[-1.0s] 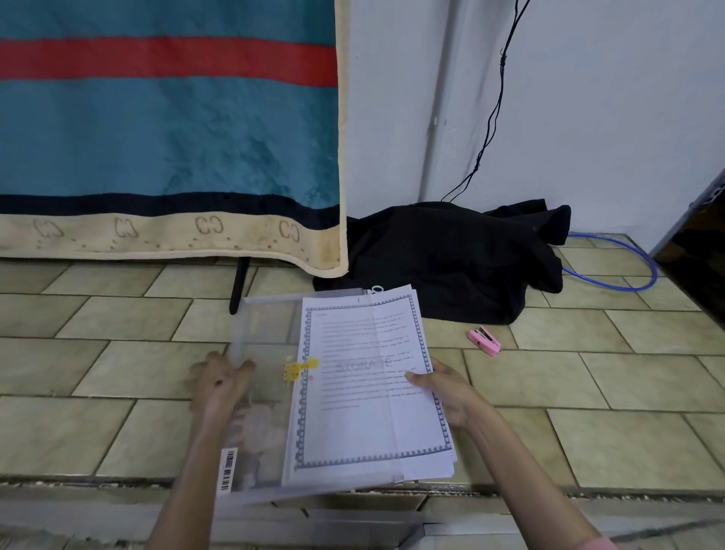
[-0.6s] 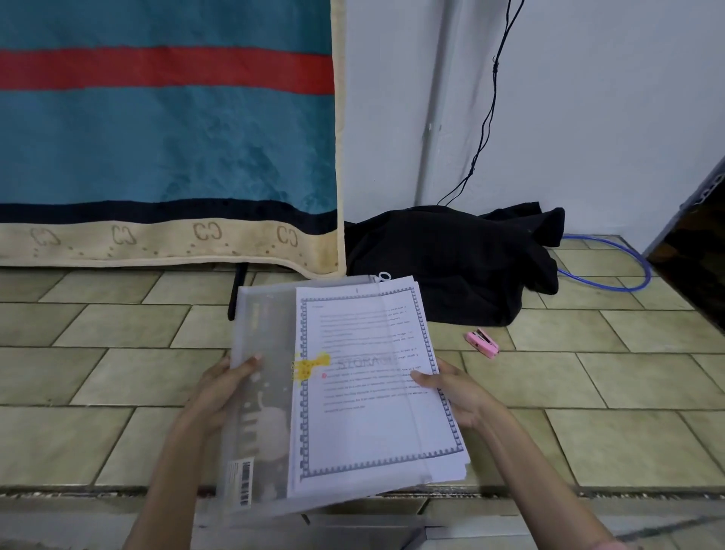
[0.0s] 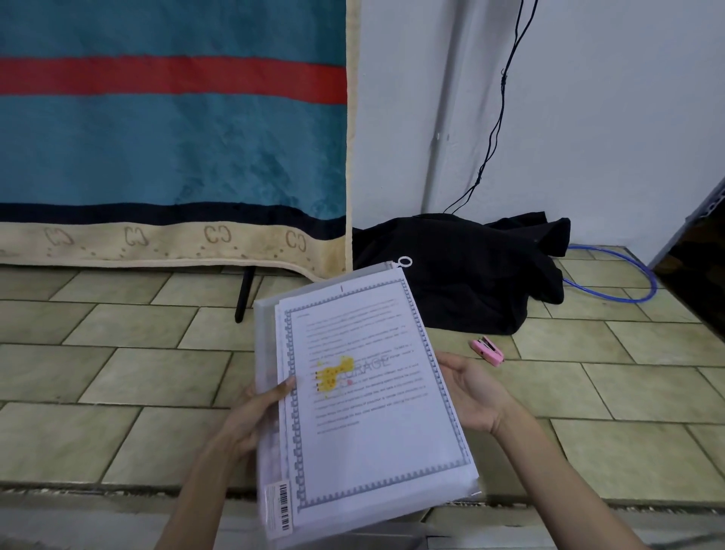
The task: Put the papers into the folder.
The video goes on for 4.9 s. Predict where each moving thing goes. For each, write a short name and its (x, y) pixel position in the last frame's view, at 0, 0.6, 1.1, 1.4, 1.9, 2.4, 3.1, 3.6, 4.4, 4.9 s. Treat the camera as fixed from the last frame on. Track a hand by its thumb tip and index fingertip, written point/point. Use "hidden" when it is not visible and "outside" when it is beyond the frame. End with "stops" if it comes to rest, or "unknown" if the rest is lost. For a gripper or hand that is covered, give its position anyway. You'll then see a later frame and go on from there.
stack of printed papers: (368, 397) (354, 357) (380, 294) (381, 312) (387, 315) (382, 315) (375, 313) (371, 315) (366, 365) (370, 390)
clear zip folder with giraffe print: (357, 397) (354, 355) (380, 290) (380, 307) (386, 311) (381, 309) (376, 306) (372, 309) (370, 365) (374, 391)
left hand: (306, 392)/(309, 383) (307, 362)/(310, 355) (223, 300)/(195, 304) (251, 243)/(252, 231) (259, 252)/(258, 242) (256, 241)/(258, 239) (251, 233)/(255, 233) (241, 239)/(248, 238) (314, 355)/(290, 345) (335, 384)/(327, 353)
right hand: (416, 356)/(384, 362) (417, 271)/(405, 276) (406, 243)/(396, 229) (406, 256)/(394, 244) (256, 242)/(267, 231) (320, 226)/(319, 233) (496, 231)/(494, 232) (407, 252)/(412, 252) (432, 367)/(442, 334) (413, 401)/(425, 392)

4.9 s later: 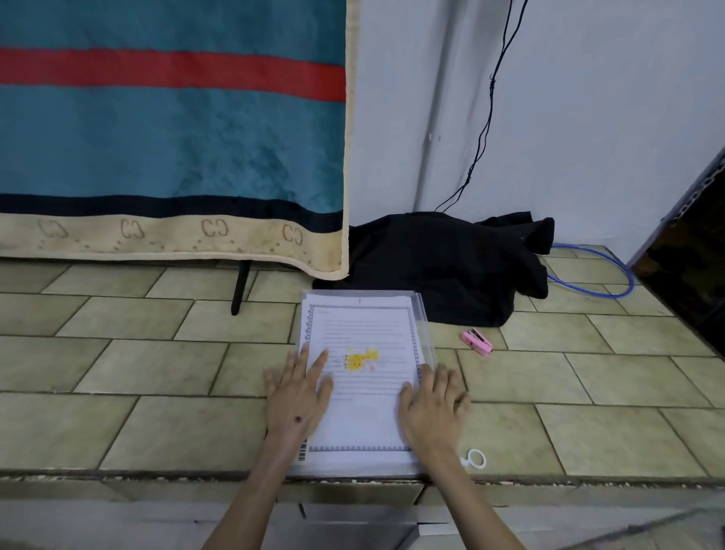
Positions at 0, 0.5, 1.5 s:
small pink stapler: (476, 340) (445, 342) (377, 345)
left hand: (332, 371)/(323, 343) (358, 378)/(338, 341) (351, 363)/(331, 334)
right hand: (406, 387)/(417, 381) (465, 344)/(469, 324) (367, 339)/(385, 310)

